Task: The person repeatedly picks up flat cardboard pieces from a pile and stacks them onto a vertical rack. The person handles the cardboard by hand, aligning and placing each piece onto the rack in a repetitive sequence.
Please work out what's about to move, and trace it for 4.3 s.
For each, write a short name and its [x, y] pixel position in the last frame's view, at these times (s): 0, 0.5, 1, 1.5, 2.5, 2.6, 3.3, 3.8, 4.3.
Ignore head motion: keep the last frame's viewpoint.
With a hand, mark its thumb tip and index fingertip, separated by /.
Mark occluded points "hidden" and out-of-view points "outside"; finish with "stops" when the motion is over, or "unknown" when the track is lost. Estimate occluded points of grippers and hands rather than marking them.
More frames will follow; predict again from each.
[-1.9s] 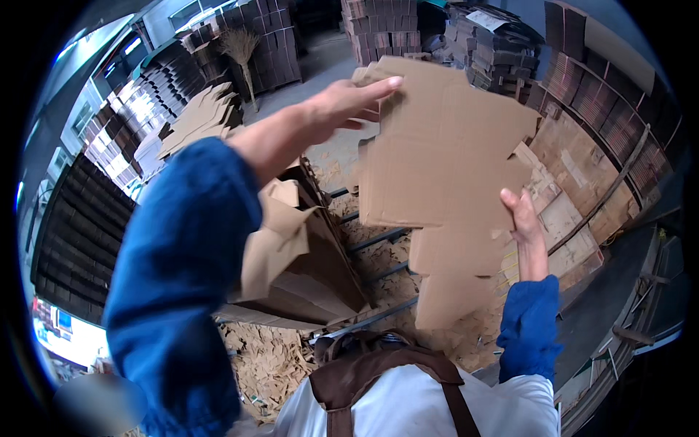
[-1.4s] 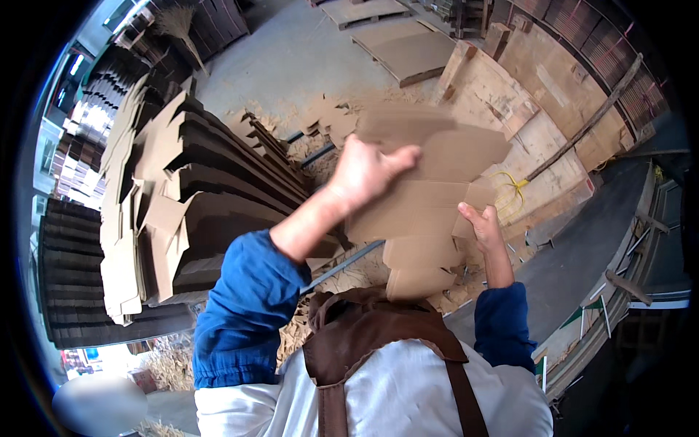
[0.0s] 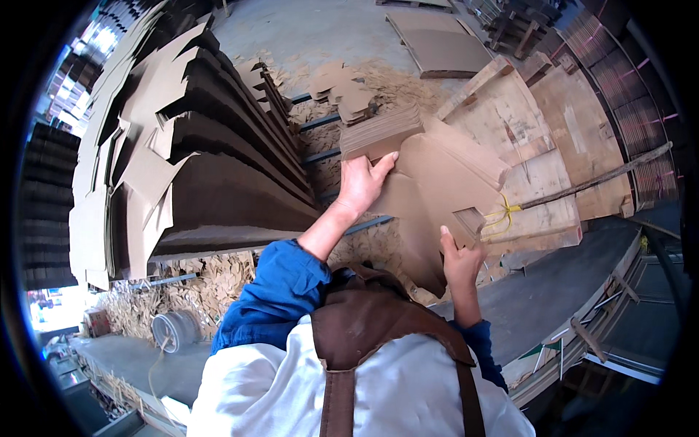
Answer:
bundle of die-cut cardboard blanks: [439, 202] [450, 220] [467, 236] [426, 222] [309, 182] hidden hidden hidden hidden
bundle of die-cut cardboard blanks: [153, 115] [153, 115] [153, 115] [153, 115] [153, 115] [153, 115] [139, 108] [115, 123] [130, 113]
bunch of small cardboard offcuts: [377, 137] [378, 160] [287, 244] [254, 344] hidden hidden hidden hidden hidden
left hand: [392, 156]/[381, 149] [373, 159]/[390, 156] [294, 254]/[289, 249] [251, 361]/[236, 367] [46, 166]/[48, 145] [74, 132]/[81, 104] [111, 131]/[115, 107] stops
right hand: [444, 231]/[456, 223] [483, 231]/[481, 221] [486, 234]/[493, 235] [445, 205]/[448, 206] [255, 64]/[276, 78] [209, 56]/[239, 73] [183, 50]/[197, 59] [145, 56]/[174, 50] [162, 38]/[193, 35]

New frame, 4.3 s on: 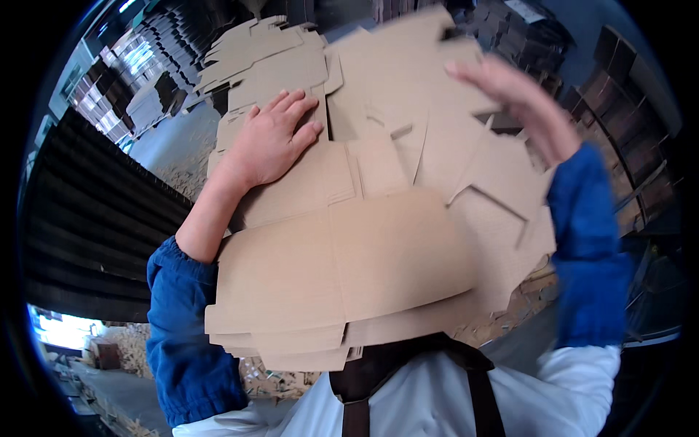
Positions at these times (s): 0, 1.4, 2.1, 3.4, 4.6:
bundle of die-cut cardboard blanks: [437, 126] [560, 246] [541, 258] [500, 228] hidden
bunch of small cardboard offcuts: hidden [546, 183] [515, 197] hidden hidden
left hand: [314, 127]/[309, 101] [555, 204]/[544, 193] [517, 198]/[512, 199] [182, 376]/[179, 367] [291, 92]/[288, 70]
right hand: [448, 69]/[445, 79] [569, 256]/[565, 252] [570, 255]/[565, 256] [489, 170]/[483, 168] [430, 110]/[446, 127]

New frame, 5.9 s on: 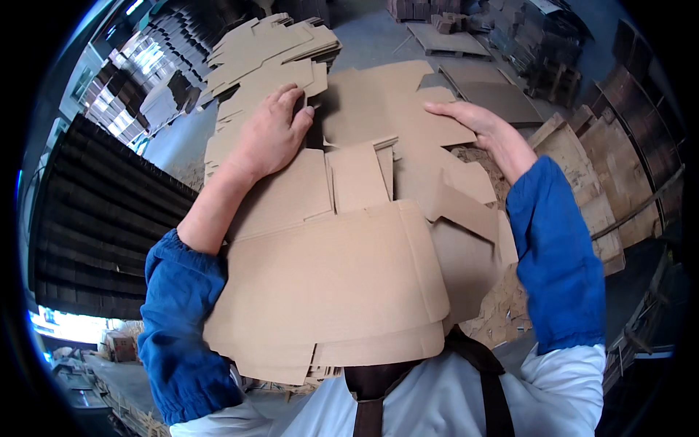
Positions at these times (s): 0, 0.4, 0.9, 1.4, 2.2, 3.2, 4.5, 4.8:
bundle of die-cut cardboard blanks: [410, 147] [440, 155] [536, 174] [567, 234] [554, 246] [531, 251] [503, 241] [503, 241]
bunch of small cardboard offcuts: hidden hidden hidden hidden [517, 202] [372, 376] hidden hidden
left hand: [308, 109]/[300, 90] [302, 109]/[294, 91] [305, 111]/[297, 85] [549, 158]/[518, 143] [531, 219]/[517, 217] [385, 380]/[375, 376] [336, 206]/[320, 157] [291, 142]/[286, 110]
right hand: [428, 107]/[421, 115] [444, 94]/[440, 97] [578, 153]/[563, 149] [585, 239]/[576, 227] [567, 260]/[568, 252] [546, 234]/[541, 234] [519, 274]/[526, 271] [436, 132]/[445, 142]

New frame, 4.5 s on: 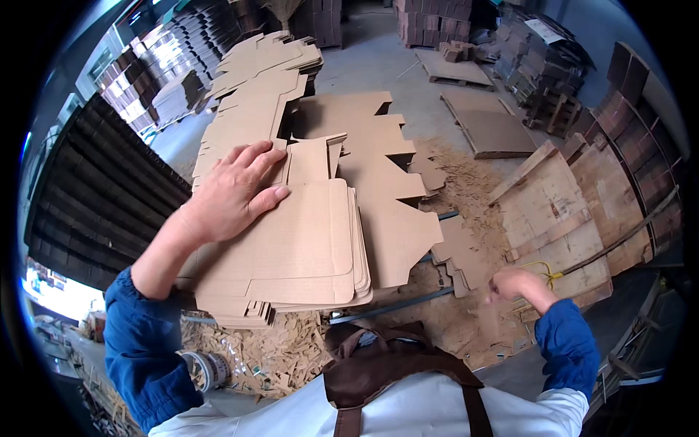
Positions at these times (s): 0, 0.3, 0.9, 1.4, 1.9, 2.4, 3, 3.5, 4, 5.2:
bundle of die-cut cardboard blanks: [371, 169] [371, 169] [371, 157] [379, 161] [391, 153] [472, 154] [531, 230] [519, 281] [504, 285] [476, 245]
bunch of small cardboard offcuts: hidden hidden hidden hidden hidden hidden hidden [486, 235] [471, 238] outside
left hand: [284, 189]/[279, 152] [261, 139]/[263, 115] [273, 142]/[272, 116] [276, 135]/[277, 110] [283, 135]/[283, 110] [281, 132]/[284, 108] [525, 187]/[494, 159] [498, 256]/[486, 245] [481, 258]/[477, 249] outside
right hand: [480, 286]/[489, 284] [397, 142]/[410, 154] [384, 121]/[384, 133] [382, 121]/[384, 131] [398, 116]/[404, 122] [513, 139]/[503, 140] [542, 244]/[533, 225] [525, 304]/[525, 298] [520, 306]/[519, 298] [502, 225]/[506, 224]

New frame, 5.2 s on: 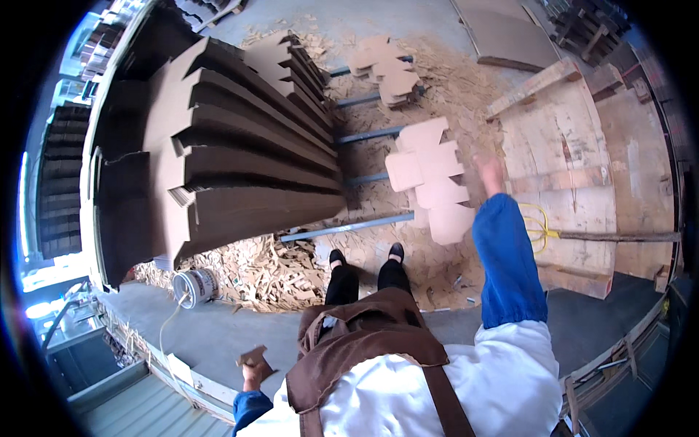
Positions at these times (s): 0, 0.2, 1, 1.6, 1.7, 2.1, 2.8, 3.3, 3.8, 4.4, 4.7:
bundle of die-cut cardboard blanks: [169, 142] [169, 142] [169, 142] [178, 131] [166, 136] [188, 127] [306, 137] [390, 158] [400, 184] [447, 205] [475, 232]
bunch of small cardboard offcuts: [256, 362] [282, 376] hidden hidden hidden hidden hidden hidden hidden hidden hidden
bunch of small cardboard offcuts: hidden hidden hidden hidden hidden hidden hidden hidden [342, 133] [343, 133] [320, 229]
left hand: [264, 358]/[255, 353] [255, 364]/[250, 361] [100, 163]/[102, 135] [107, 162]/[106, 134] [107, 161]/[105, 133] [107, 159]/[107, 130] [113, 148]/[114, 108] [344, 117]/[335, 94] [360, 153]/[337, 146] [359, 161]/[353, 156] [327, 246]/[321, 242]
right hand: [473, 157]/[484, 155] [442, 165]/[446, 169] [203, 107]/[238, 102] [190, 85]/[205, 88] [174, 88]/[193, 81] [196, 85]/[212, 85] [373, 137]/[382, 112] [434, 192]/[434, 175] [409, 231]/[419, 223] [469, 224]/[474, 213] [501, 222]/[503, 221]

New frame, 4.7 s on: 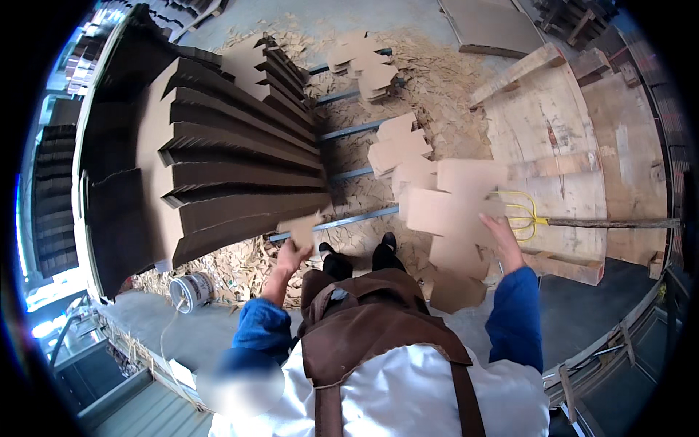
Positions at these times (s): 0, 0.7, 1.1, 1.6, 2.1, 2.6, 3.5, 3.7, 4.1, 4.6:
bundle of die-cut cardboard blanks: [457, 224] [384, 163] [384, 163] [384, 163] [384, 163] [384, 163] hidden hidden hidden hidden
bundle of die-cut cardboard blanks: [156, 158] [156, 158] [156, 158] [155, 156] [132, 183] [131, 177] [189, 161] [194, 170] [300, 202] [395, 180]
left hand: [308, 247]/[302, 243] [167, 335]/[175, 338] [60, 216]/[61, 196] [91, 170]/[91, 141] [85, 171]/[85, 147] [80, 173]/[82, 150] [90, 170]/[91, 143] [86, 175]/[85, 143] [244, 134]/[253, 119] [340, 154]/[327, 132]
right hand: [482, 213]/[484, 211] [376, 118]/[382, 115] [190, 102]/[216, 98] [188, 107]/[215, 103] [149, 112]/[165, 106] [137, 105]/[160, 96] [260, 94]/[270, 90] [291, 120]/[300, 105] [393, 193]/[390, 163] [426, 204]/[428, 194]

